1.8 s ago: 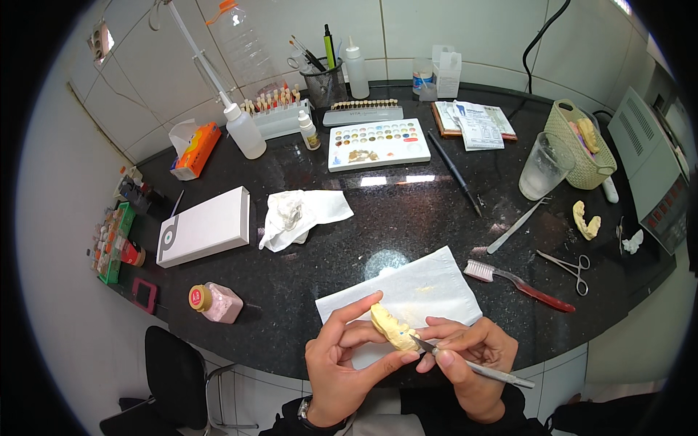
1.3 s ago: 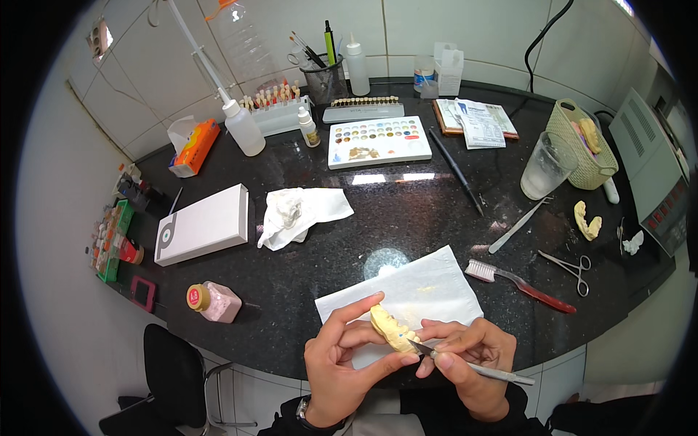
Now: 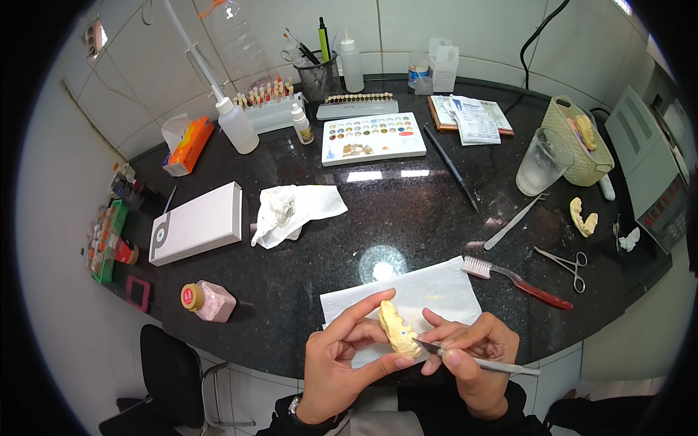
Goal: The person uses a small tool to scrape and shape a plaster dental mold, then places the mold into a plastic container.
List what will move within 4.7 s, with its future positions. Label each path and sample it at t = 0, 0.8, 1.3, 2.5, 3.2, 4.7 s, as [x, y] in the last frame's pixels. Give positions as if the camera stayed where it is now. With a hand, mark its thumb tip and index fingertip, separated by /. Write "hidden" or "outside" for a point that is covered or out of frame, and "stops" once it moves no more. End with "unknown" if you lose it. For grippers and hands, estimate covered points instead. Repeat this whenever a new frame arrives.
metal carving knife: [477, 361] [487, 353] [489, 355] [503, 340] [496, 348] [482, 363]
left hand: [410, 358]/[383, 290] [408, 362]/[390, 292] [408, 365]/[394, 296] [383, 344]/[388, 293] [396, 359]/[391, 292] [380, 353]/[388, 300]
right hand: [445, 349]/[452, 346] [452, 348]/[462, 345] [449, 356]/[454, 354] [468, 327]/[474, 320] [458, 335]/[462, 320] [444, 345]/[454, 332]

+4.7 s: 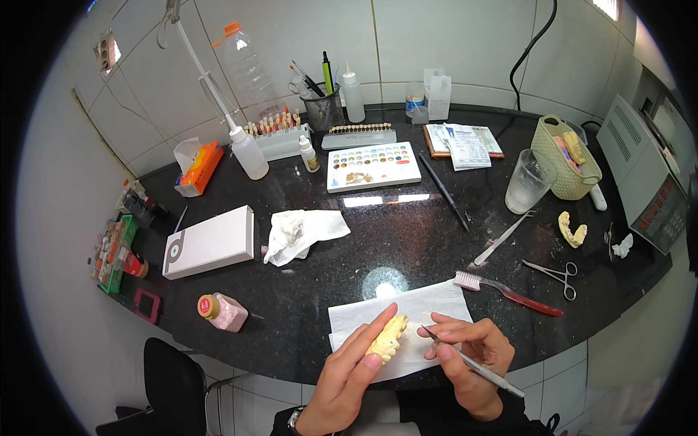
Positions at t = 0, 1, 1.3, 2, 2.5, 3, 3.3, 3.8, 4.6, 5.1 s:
yellow plaster dental mold: [388, 339] [382, 339] [381, 338] [387, 353] [387, 339] stops
metal carving knife: [472, 364] [468, 362] [471, 361] [456, 370] [487, 359] [476, 361] [462, 378] [459, 376] [459, 379] [453, 380]
left hand: [379, 354]/[387, 310] [367, 349]/[384, 318] [375, 351]/[381, 312] [377, 363]/[392, 325] [380, 358]/[389, 313] [385, 357]/[378, 308] [383, 358]/[383, 311] [385, 359]/[384, 311] stops
right hand: [437, 348]/[447, 337] [432, 346]/[447, 333] [435, 345]/[449, 332] [413, 358]/[409, 339] [503, 345]/[476, 335] [441, 351]/[449, 342] [422, 359]/[428, 359] [417, 363]/[422, 361] [415, 366]/[419, 363] [410, 369]/[415, 368]

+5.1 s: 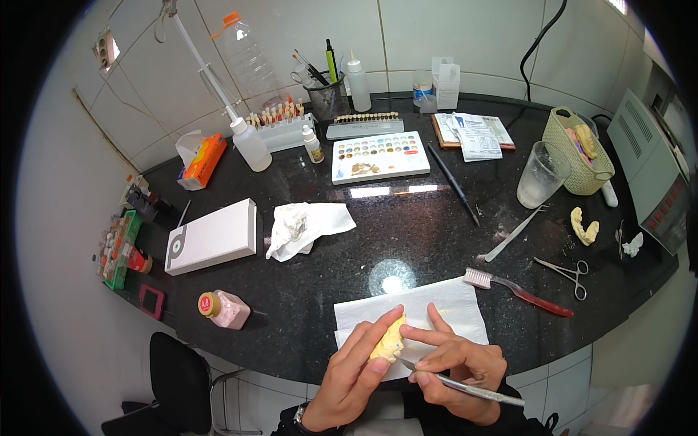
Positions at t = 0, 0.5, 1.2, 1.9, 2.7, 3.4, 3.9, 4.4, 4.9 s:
left hand: [385, 357]/[393, 305] [384, 356]/[394, 308] [381, 355]/[396, 312] [376, 351]/[403, 318] [379, 355]/[406, 324] [378, 352]/[407, 321] stops

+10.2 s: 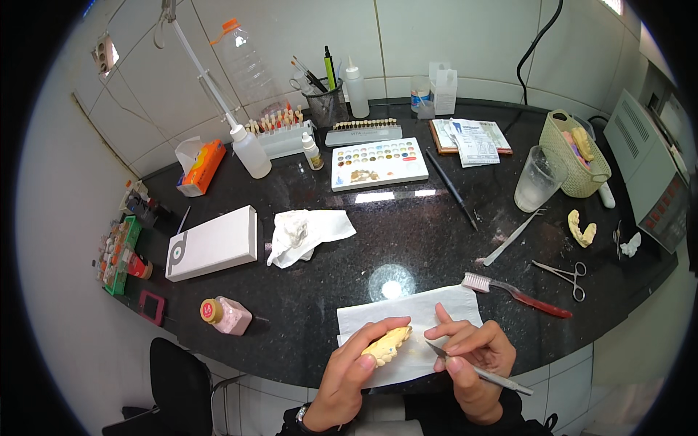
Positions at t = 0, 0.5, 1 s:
yellow plaster dental mold: [387, 346] [375, 338] [378, 336]
metal carving knife: [479, 372] [475, 372] [554, 353]
left hand: [369, 352]/[399, 320] [365, 356]/[376, 308] [375, 356]/[376, 305]
right hand: [451, 356]/[459, 348] [449, 357]/[459, 344] [564, 312]/[537, 291]

